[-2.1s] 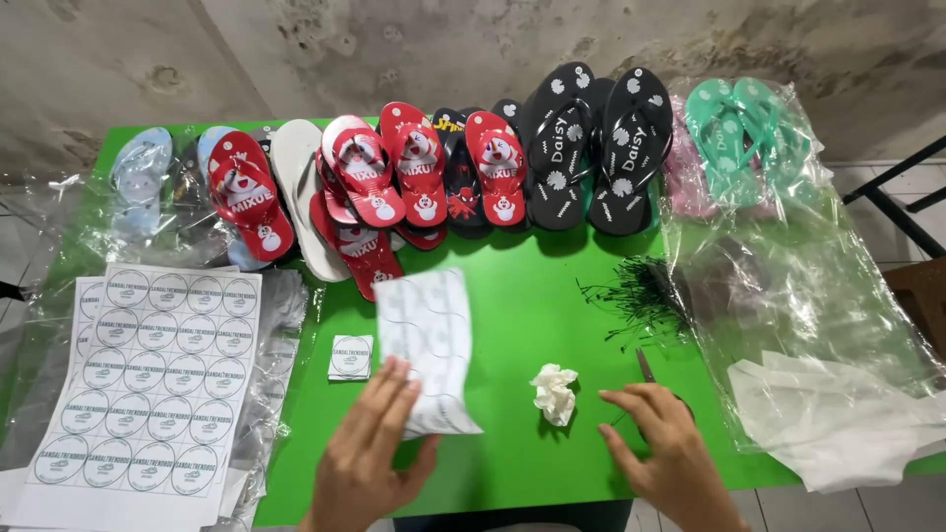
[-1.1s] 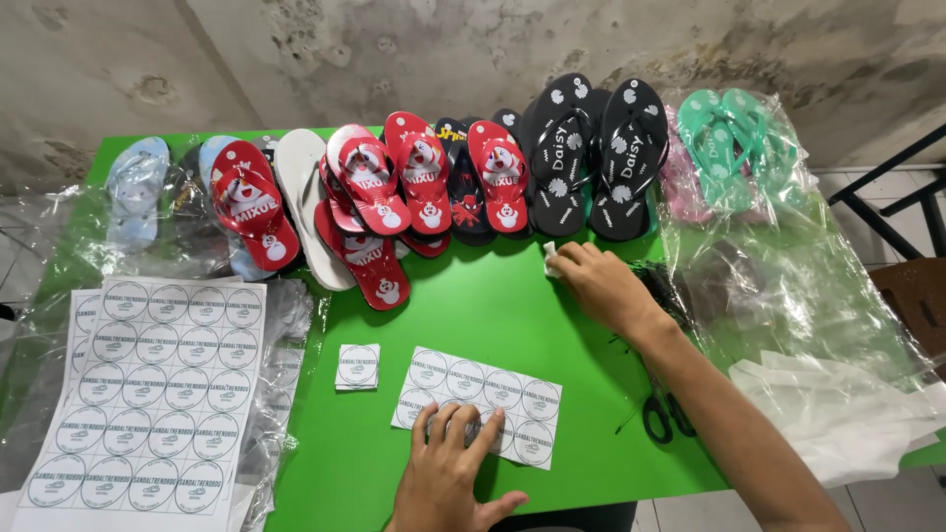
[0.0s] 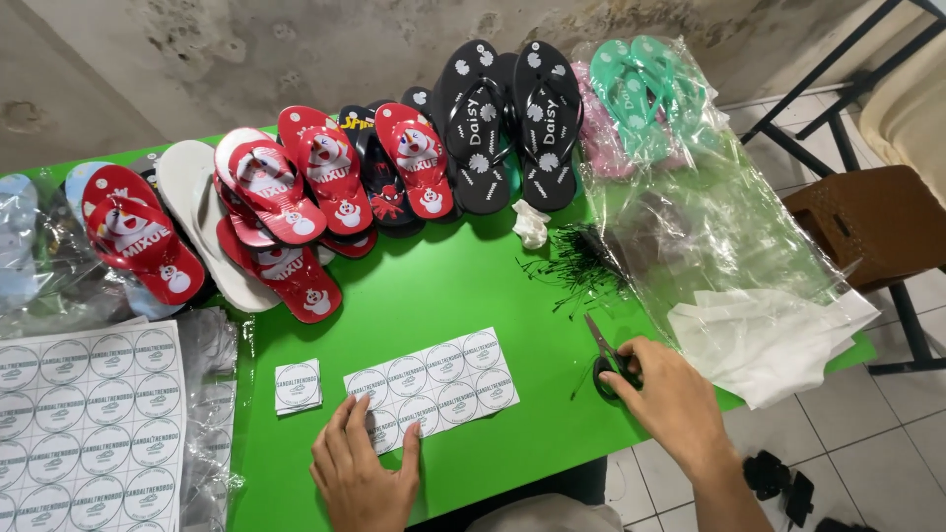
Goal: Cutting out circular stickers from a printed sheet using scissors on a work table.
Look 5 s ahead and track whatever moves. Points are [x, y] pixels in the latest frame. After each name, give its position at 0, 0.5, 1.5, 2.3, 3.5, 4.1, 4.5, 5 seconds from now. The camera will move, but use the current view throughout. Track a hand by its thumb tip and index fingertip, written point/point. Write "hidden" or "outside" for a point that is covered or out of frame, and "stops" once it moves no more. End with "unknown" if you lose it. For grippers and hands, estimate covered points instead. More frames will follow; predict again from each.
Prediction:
small sheet of eight round stickers: [432, 389] [432, 389] [432, 389] [437, 417] [450, 393] [438, 318] [393, 283] [401, 289]
black-handled scissors: [609, 356] [630, 346] [616, 332] [611, 332] [569, 364] [553, 279] [506, 324] [494, 336]
left hand: [417, 429]/[363, 399] [412, 430]/[372, 401] [412, 432]/[359, 402] [394, 440]/[365, 436] [492, 435]/[501, 440] [485, 325]/[494, 343] [438, 287]/[466, 312] [447, 294]/[469, 315]
right hand: [601, 378]/[619, 359] [626, 362]/[628, 341] [612, 354]/[607, 320] [609, 355]/[605, 318] [544, 390]/[564, 351] [531, 305]/[545, 261] [498, 346]/[490, 327] [483, 358]/[482, 342]

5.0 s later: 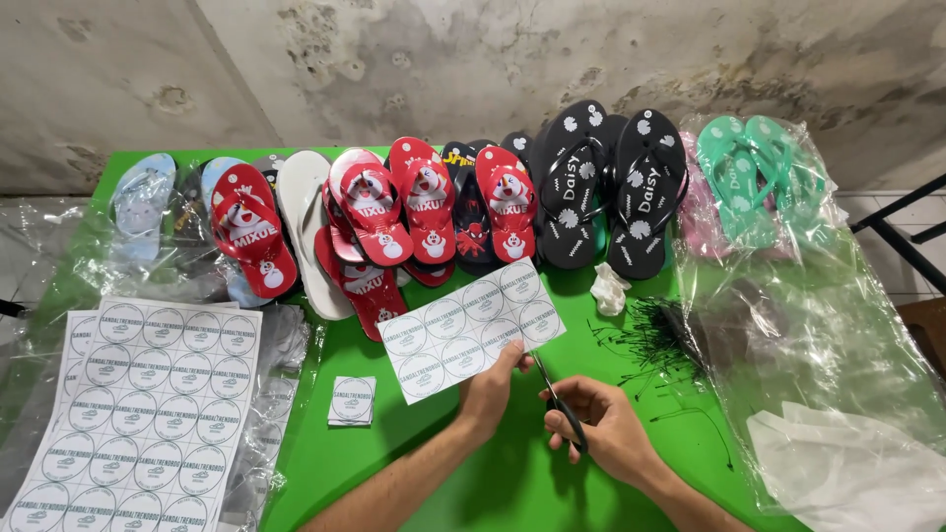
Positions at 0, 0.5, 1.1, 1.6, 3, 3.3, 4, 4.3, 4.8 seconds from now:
small sheet of eight round stickers: [471, 328] [477, 336] [476, 339] [475, 340] [475, 345] stops
left hand: [516, 343]/[532, 369] [522, 351]/[531, 384] [521, 353]/[530, 382] [520, 353]/[529, 388] [521, 357]/[528, 388] [523, 358]/[529, 390] [526, 360]/[530, 393] stops

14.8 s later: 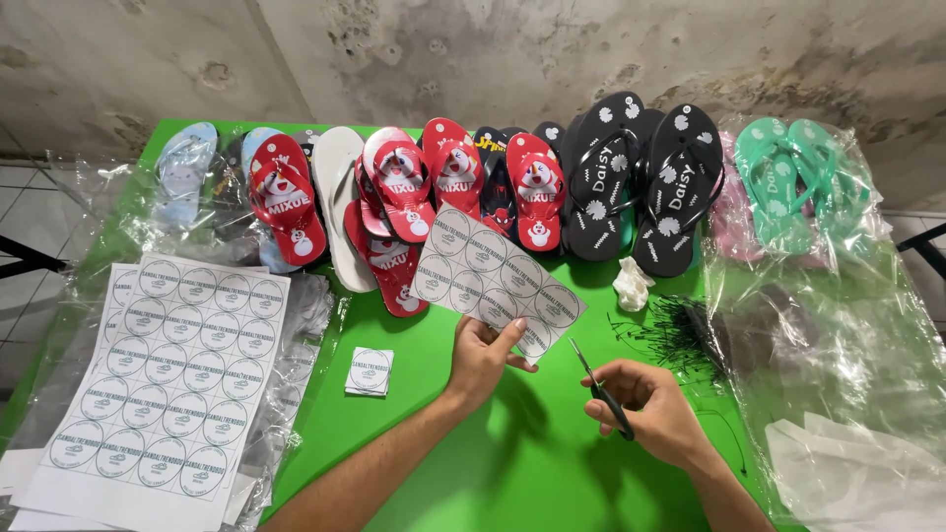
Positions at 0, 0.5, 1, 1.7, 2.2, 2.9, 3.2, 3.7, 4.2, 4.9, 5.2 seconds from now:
small sheet of eight round stickers: [494, 282] [500, 278] [514, 289] stops
left hand: [522, 321]/[489, 344] [527, 327]/[497, 342] [532, 336]/[525, 320] [541, 344]/[522, 312] [542, 344]/[523, 312] [541, 344]/[522, 313] [541, 345]/[522, 313] [539, 341]/[523, 313] [541, 343]/[524, 321] stops
right hand: [588, 411]/[586, 390] [584, 418]/[582, 400] [578, 413]/[575, 396] [574, 410]/[573, 392] stops

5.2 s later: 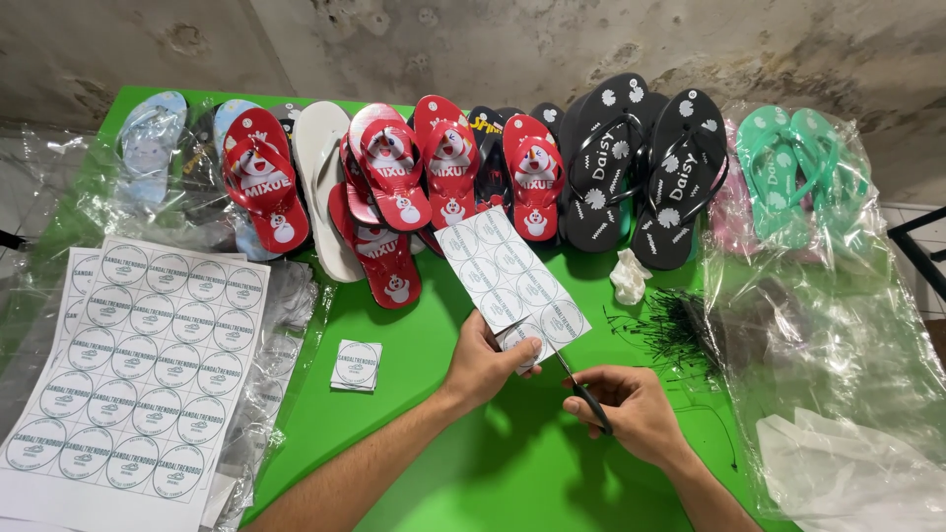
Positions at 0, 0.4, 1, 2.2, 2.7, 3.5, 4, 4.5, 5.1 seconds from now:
left hand: [539, 341]/[523, 319] [541, 344]/[526, 324] [543, 345]/[526, 325] [546, 347]/[525, 324] [545, 348]/[528, 322] [546, 350]/[531, 325] [547, 350]/[532, 325] [533, 329]/[540, 327] [533, 331]/[541, 330]

